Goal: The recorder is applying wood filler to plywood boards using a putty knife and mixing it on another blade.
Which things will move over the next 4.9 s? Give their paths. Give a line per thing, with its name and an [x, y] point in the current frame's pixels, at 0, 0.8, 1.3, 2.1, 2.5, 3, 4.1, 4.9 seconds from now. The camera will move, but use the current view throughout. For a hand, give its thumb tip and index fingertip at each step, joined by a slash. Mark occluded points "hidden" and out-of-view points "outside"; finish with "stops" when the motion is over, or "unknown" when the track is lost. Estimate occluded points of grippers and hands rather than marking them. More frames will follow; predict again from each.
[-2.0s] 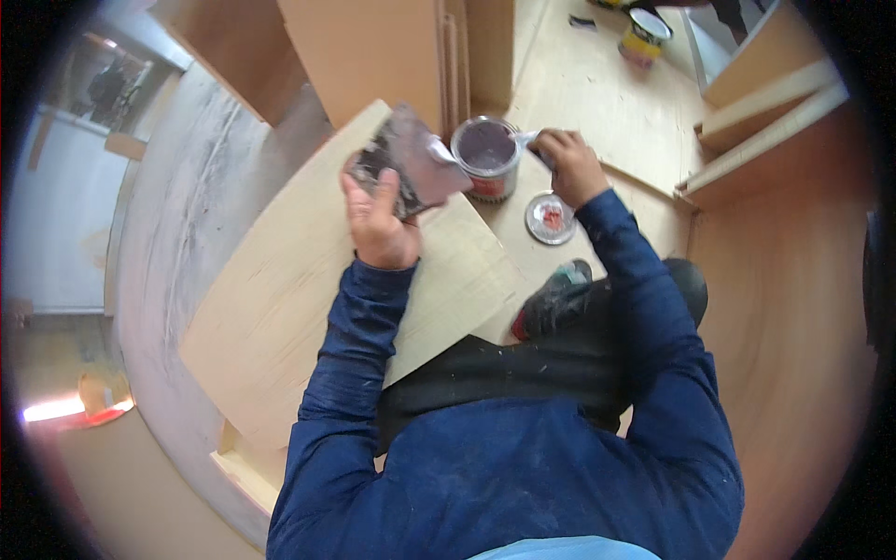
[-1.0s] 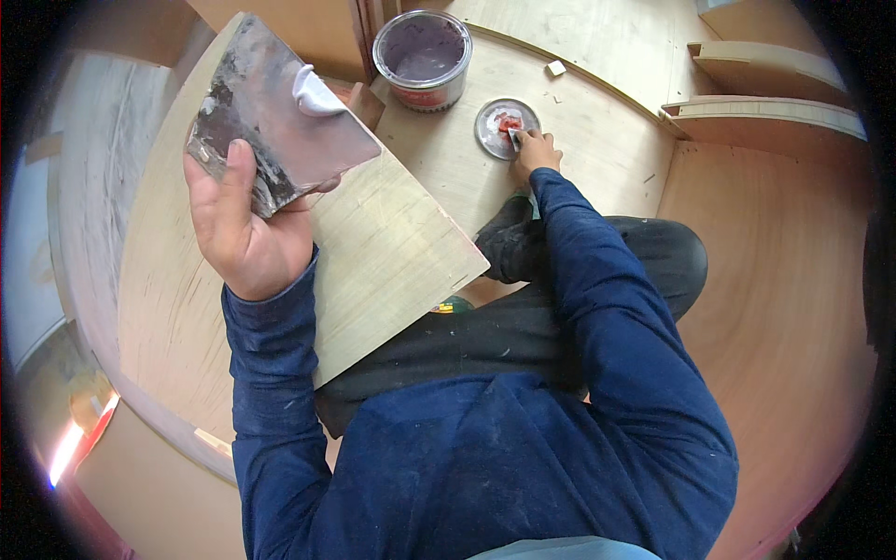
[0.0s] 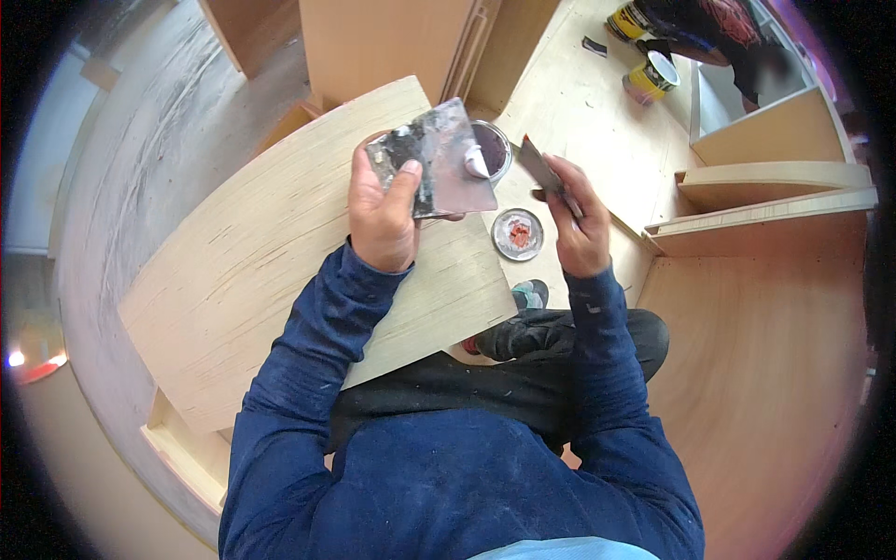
silver metal putty scraper: [546, 174] [523, 174] [519, 175] [513, 168] [512, 184] [531, 177] [489, 175] [506, 181]
right hand: [553, 195]/[546, 158] [537, 224]/[487, 185] [534, 229]/[492, 195] [519, 226]/[481, 196] [521, 246]/[484, 207] [551, 223]/[515, 190] [514, 226]/[477, 195] [528, 237]/[491, 202]

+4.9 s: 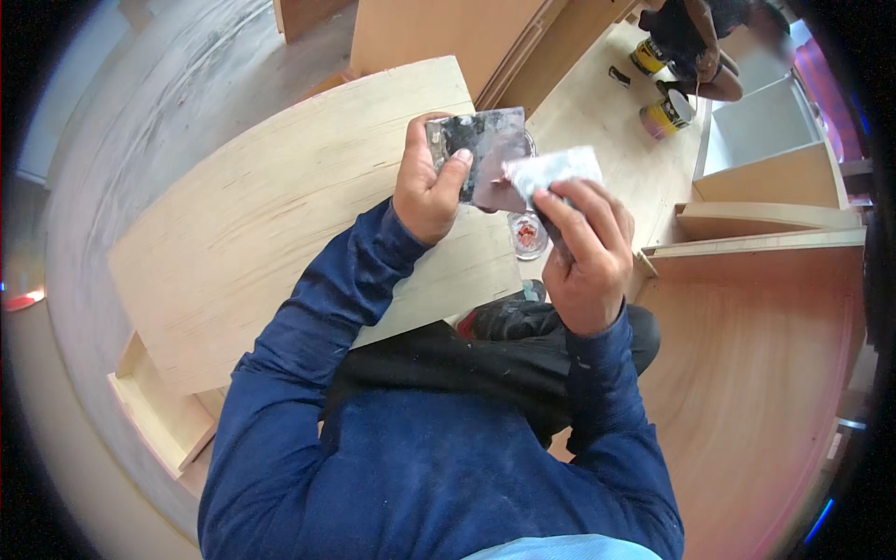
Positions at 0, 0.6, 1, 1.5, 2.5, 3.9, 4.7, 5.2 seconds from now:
dark stained metal mixing blade: [479, 157] [479, 145] [475, 151] [472, 147] [468, 131] [480, 137] [491, 145] [494, 154]
silver metal putty scraper: [553, 179] [530, 181] [549, 190] [529, 187] [552, 183] [565, 170] [628, 187] [585, 185]
left hand: [460, 156]/[454, 118] [459, 154]/[448, 117] [460, 151]/[454, 113] [456, 149]/[449, 111] [449, 132]/[439, 97] [460, 136]/[454, 102] [471, 141]/[473, 110] [478, 155]/[466, 125]
right hand: [561, 229]/[540, 193] [552, 224]/[525, 193] [562, 227]/[547, 195] [545, 230]/[525, 201] [568, 218]/[557, 183] [580, 203]/[566, 165] [627, 220]/[649, 176] [600, 213]/[595, 168]

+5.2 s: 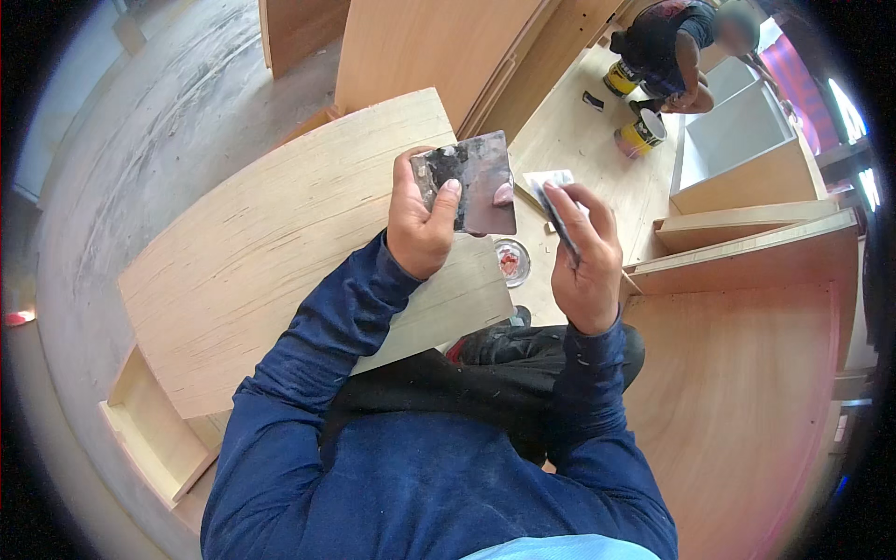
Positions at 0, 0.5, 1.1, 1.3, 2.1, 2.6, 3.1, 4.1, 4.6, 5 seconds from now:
dark stained metal mixing blade: [468, 182] [456, 180] [468, 182] [467, 186] [446, 163] [451, 171] [412, 149] [416, 154] [401, 158] [403, 155]
silver metal putty scraper: [554, 204] [506, 212] [531, 216] [537, 219] [527, 214] [541, 205] [524, 251] [516, 237] [503, 280] [510, 327]
left hand: [452, 184]/[440, 155] [442, 187]/[431, 153] [453, 189]/[441, 151] [452, 187]/[441, 149] [433, 166]/[420, 136] [439, 180]/[423, 145] [391, 151]/[375, 129] [400, 157]/[383, 129] [382, 156]/[367, 131] [386, 150]/[373, 128]
right hand: [571, 230]/[562, 188] [527, 250]/[498, 215] [543, 257]/[523, 222] [548, 256]/[531, 222] [541, 249]/[534, 203] [556, 252]/[533, 212] [526, 275]/[521, 253] [532, 273]/[504, 244] [520, 321]/[491, 291] [535, 360]/[507, 338]

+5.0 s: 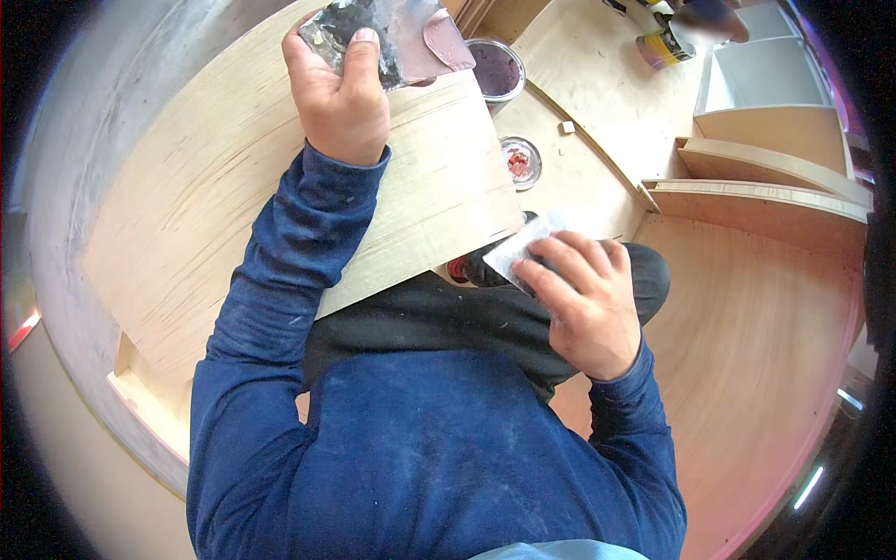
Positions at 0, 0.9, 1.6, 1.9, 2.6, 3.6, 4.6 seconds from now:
dark stained metal mixing blade: [386, 36] [395, 35] [389, 39] [395, 22] [395, 20] [389, 33] [393, 15]
silver metal putty scraper: [529, 249] [566, 179] [541, 253] [572, 135] [572, 161] [545, 224] [512, 31]
left hand: [363, 31]/[344, 8] [372, 30]/[357, 8] [367, 31]/[350, 8] [370, 28]/[351, 8] [367, 29]/[347, 11] [364, 41]/[345, 21] [353, 19]/outside
right hand: [558, 291]/[527, 265] [579, 227]/[550, 188] [562, 294]/[531, 269] [579, 155]/[559, 119] [595, 183]/[560, 154] [561, 272]/[532, 241] [551, 93]/[514, 54]

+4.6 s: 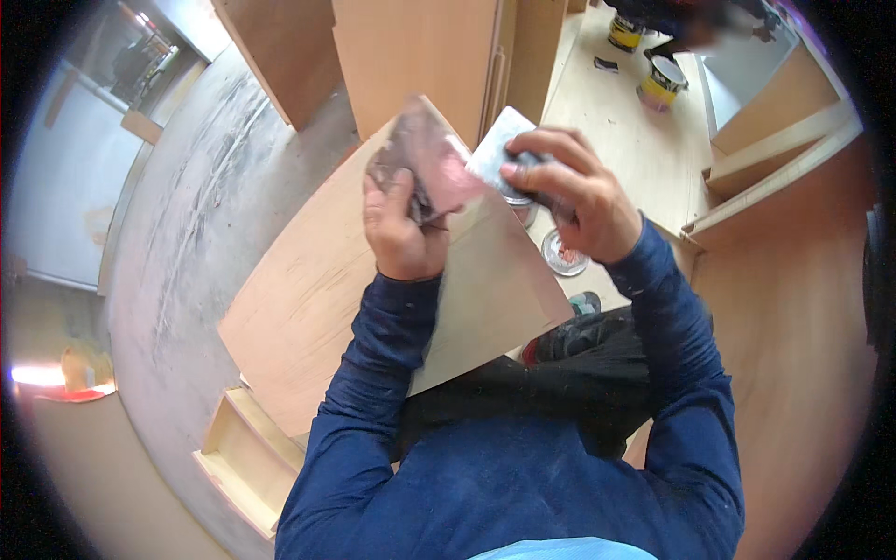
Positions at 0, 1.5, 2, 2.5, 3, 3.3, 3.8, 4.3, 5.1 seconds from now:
dark stained metal mixing blade: [424, 162] [429, 164] [432, 160] [402, 163] [392, 169] [393, 166] stops
silver metal putty scraper: [507, 155] [516, 178] [537, 144] [523, 133] [488, 147] [503, 137] [522, 189] [470, 107] [461, 93]
left hand: [398, 172]/[391, 142] [408, 171]/[405, 147] [417, 177]/[395, 151] [384, 177]/[370, 161] [372, 186]/[359, 173] [373, 180]/[366, 162] [378, 181]/[370, 160] stops
right hand: [551, 192]/[511, 176] [536, 209]/[510, 165] [588, 186]/[538, 156] [547, 152]/[512, 126] [524, 177]/[485, 160] [551, 155]/[501, 140] [564, 210]/[521, 202] [513, 124]/[466, 110] [496, 107]/[456, 100]

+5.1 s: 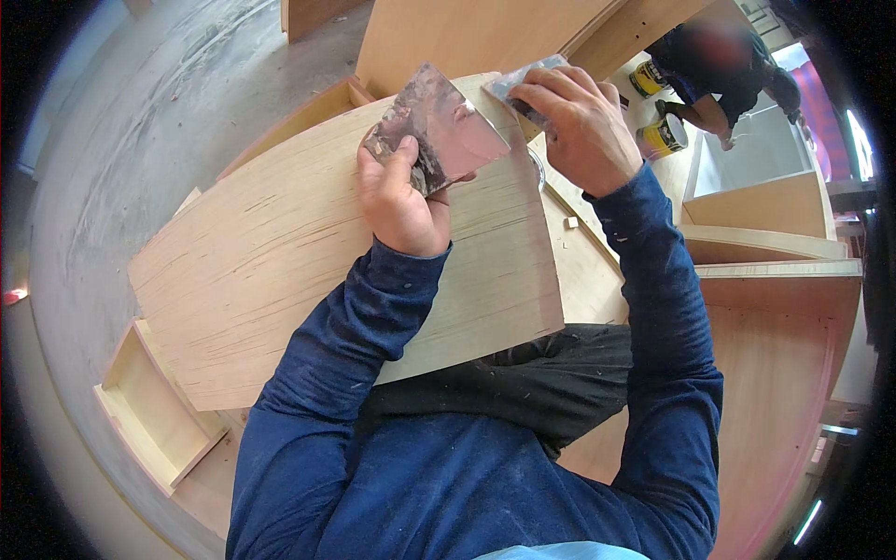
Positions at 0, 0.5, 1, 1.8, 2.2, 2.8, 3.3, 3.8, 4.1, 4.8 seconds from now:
dark stained metal mixing blade: [434, 129] [431, 129] [431, 130] [407, 129] [423, 130] [431, 129] [493, 189] [473, 203] [378, 157] [378, 141]
silver metal putty scraper: [528, 87] [563, 229] [505, 154] [524, 173] [587, 188] [521, 144] [563, 90] [469, 90] [368, 47] [375, 41]
left hand: [404, 139]/[404, 109] [400, 137]/[398, 110] [425, 145]/[423, 109] [377, 132]/[388, 105] [395, 132]/[400, 106] [408, 138]/[411, 109] [471, 188]/[472, 126] [443, 190]/[449, 125] [346, 136]/[365, 78] [342, 127]/[356, 76]
right hand: [553, 116]/[521, 92] [604, 228]/[559, 225] [543, 202]/[515, 171] [532, 200]/[509, 156] [587, 214]/[583, 169] [558, 195]/[533, 164] [627, 126]/[580, 87] [641, 197]/[621, 156] [450, 372]/[444, 322] [380, 327]/[379, 301]

